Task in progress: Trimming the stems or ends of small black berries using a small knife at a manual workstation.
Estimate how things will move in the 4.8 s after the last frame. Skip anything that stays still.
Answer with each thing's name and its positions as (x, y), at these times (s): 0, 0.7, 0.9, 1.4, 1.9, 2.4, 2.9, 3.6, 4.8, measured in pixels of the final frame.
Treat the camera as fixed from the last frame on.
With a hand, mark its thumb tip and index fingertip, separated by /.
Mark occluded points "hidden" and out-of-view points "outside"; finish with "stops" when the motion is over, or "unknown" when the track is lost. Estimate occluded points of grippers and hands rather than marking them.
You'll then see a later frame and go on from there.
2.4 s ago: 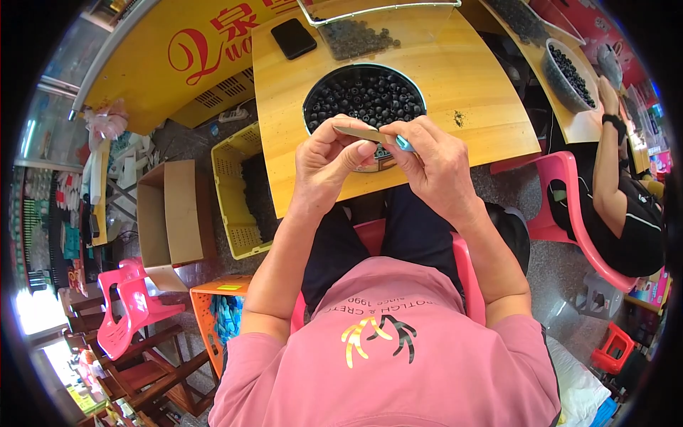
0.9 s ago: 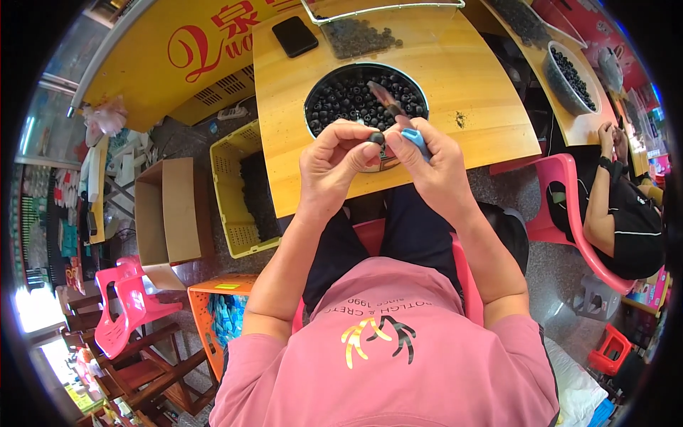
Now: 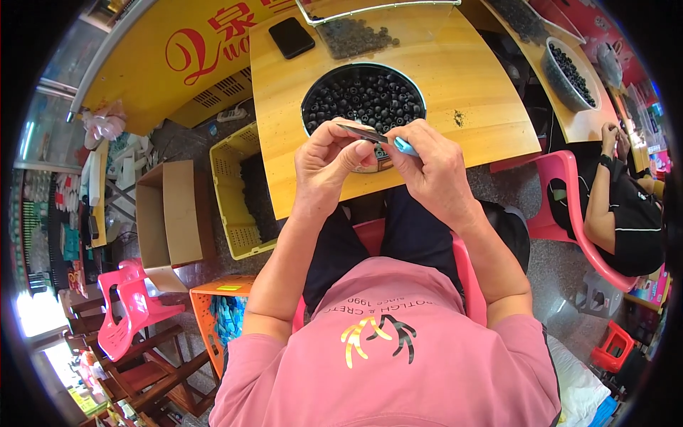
small knife with blue handle: (385, 140) (384, 135) (398, 119) (405, 125) (441, 123) (450, 131) (436, 126) (432, 125) (409, 111)
left hand: (365, 143)/(361, 135) (365, 151)/(364, 141) (367, 158)/(364, 142) (364, 156)/(358, 141) (244, 154)/(236, 147) (364, 148)/(355, 141) (359, 130)/(354, 124) (356, 133)/(360, 128) (382, 141)/(377, 127)
right hand: (391, 145)/(397, 137) (391, 146)/(393, 137) (391, 135)/(392, 136) (386, 140)/(380, 146) (424, 132)/(416, 136) (432, 139)/(424, 142) (420, 136)/(414, 140) (416, 135)/(410, 139) (390, 123)/(389, 130)

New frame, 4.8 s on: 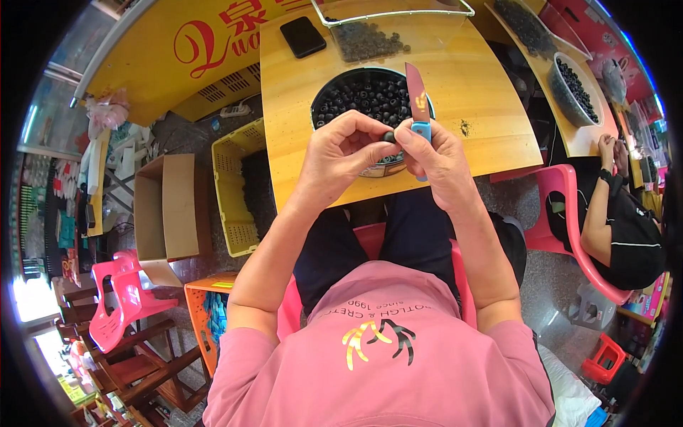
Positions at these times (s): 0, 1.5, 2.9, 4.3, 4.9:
small knife with blue handle: (420, 118) (405, 138) (440, 123) (425, 117) (433, 117)
left hand: (391, 147)/(387, 133) (376, 146)/(374, 136) (239, 147)/(230, 139) (396, 140)/(397, 129) (398, 142)/(399, 130)
right hand: (401, 129)/(399, 136) (406, 143)/(408, 134) (425, 131)/(417, 137) (399, 134)/(401, 135) (411, 127)/(408, 130)

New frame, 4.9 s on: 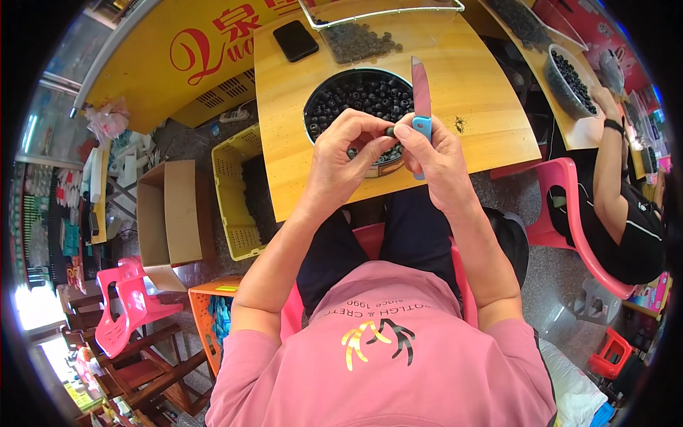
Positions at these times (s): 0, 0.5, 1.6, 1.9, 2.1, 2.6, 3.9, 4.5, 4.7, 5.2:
small knife with blue handle: (423, 115) (404, 124) (385, 135) (397, 115) (396, 116) (408, 116) (428, 125) (423, 118) (415, 115) (424, 114)
small black berry: (391, 131) (373, 123) (365, 134) (362, 138) (369, 133) (310, 138) hidden hidden hidden hidden
left hand: (390, 142)/(390, 130) (371, 132)/(370, 118) (363, 136)/(364, 129) (355, 150)/(358, 138) (363, 139)/(364, 129) (304, 148)/(301, 137) (368, 138)/(371, 127) (387, 134)/(399, 107) (384, 134)/(393, 104) (391, 140)/(392, 118)
right hand: (401, 127)/(399, 129) (397, 136)/(391, 132) (394, 140)/(394, 129) (396, 127)/(398, 118) (383, 132)/(380, 128) (395, 130)/(385, 134) (420, 135)/(409, 135) (409, 127)/(403, 126) (394, 129)/(390, 129) (404, 123)/(400, 128)

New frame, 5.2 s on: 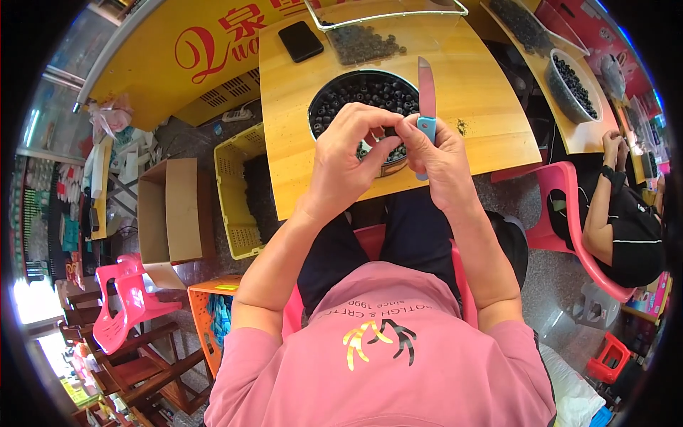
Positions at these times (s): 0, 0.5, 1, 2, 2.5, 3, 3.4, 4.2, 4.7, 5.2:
small knife with blue handle: (427, 115) (434, 112) (427, 114) (399, 132) (396, 133) (397, 131) (397, 131) (400, 127) (421, 139) (427, 145)
small black berry: (389, 127) (392, 126) (393, 135) (387, 124) (384, 124) hidden hidden (389, 141) (391, 158) (387, 166)
left hand: (394, 140)/(395, 118) (399, 138)/(393, 119) (397, 145)/(393, 131) (386, 133)/(383, 119) (384, 134)/(379, 120) (383, 138)/(379, 126) (385, 136)/(381, 123) (387, 151)/(383, 137) (389, 170)/(384, 156) (384, 178)/(387, 162)
right hand: (407, 124)/(402, 129) (414, 124)/(405, 123) (406, 125)/(401, 129) (403, 140)/(405, 129) (405, 140)/(405, 127) (405, 139)/(405, 124) (407, 139)/(405, 124) (404, 138)/(405, 127) (402, 151)/(394, 162) (402, 163)/(394, 163)

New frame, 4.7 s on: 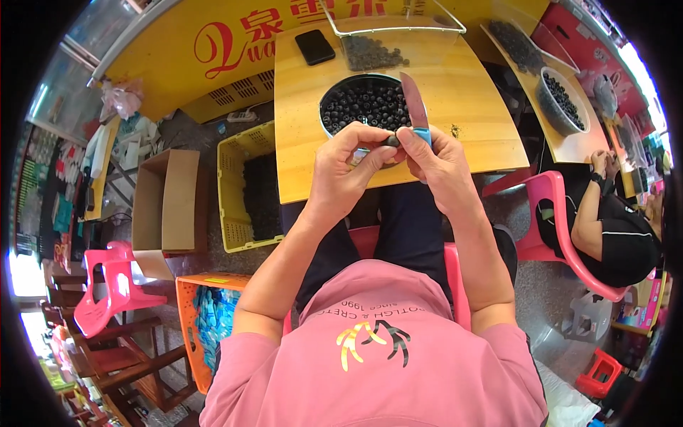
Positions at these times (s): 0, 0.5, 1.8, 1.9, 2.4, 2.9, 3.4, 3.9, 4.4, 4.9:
small knife with blue handle: (419, 125) (424, 128) (399, 113) (409, 110) (416, 121) (457, 151) (453, 158) (434, 102) (424, 95) (404, 110)
small black berry: (393, 141) (390, 145) (380, 110) (380, 108) (340, 113) hidden hidden hidden hidden hidden
left hand: (390, 152)/(387, 139) (387, 155)/(390, 142) (374, 114)/(378, 111) (372, 115)/(379, 112) (339, 120)/(334, 112) (276, 128)/(275, 121) (369, 129)/(370, 124) (395, 112)/(395, 100) (389, 114)/(392, 103) (377, 106)/(378, 100)
right hand: (403, 133)/(395, 145) (403, 141)/(395, 145) (395, 120)/(398, 115) (400, 118)/(403, 117) (406, 127)/(406, 128) (448, 154)/(441, 156) (445, 160)/(437, 163) (414, 108)/(406, 110) (403, 102)/(399, 110) (402, 117)/(402, 110)

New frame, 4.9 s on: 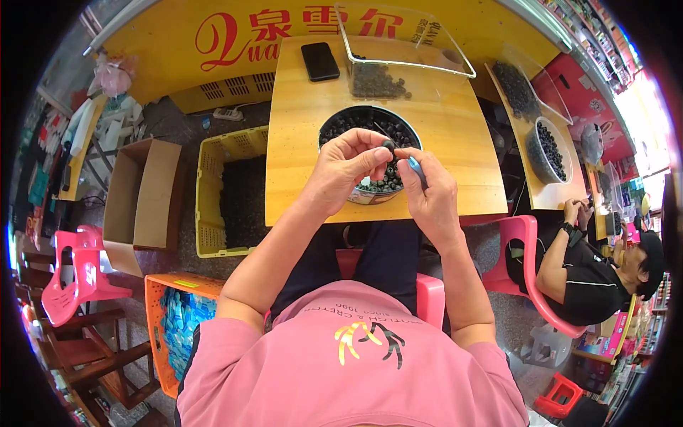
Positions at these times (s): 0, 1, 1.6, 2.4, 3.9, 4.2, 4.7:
small knife with blue handle: (406, 156) (415, 146) (438, 153) (446, 171) (420, 151) (422, 150) (412, 165)
small black berry: (388, 145) (381, 152) (265, 143) hidden hidden hidden hidden
left hand: (382, 150)/(382, 142) (376, 158)/(382, 148) (274, 152)/(267, 140) (385, 166)/(389, 156) (392, 157)/(394, 145) (391, 162)/(394, 150) (385, 158)/(386, 151)
right hand: (403, 164)/(403, 155) (404, 153)/(402, 153) (422, 153)/(415, 161) (430, 174)/(425, 174) (406, 155)/(398, 153) (408, 153)/(400, 152) (410, 169)/(411, 159)

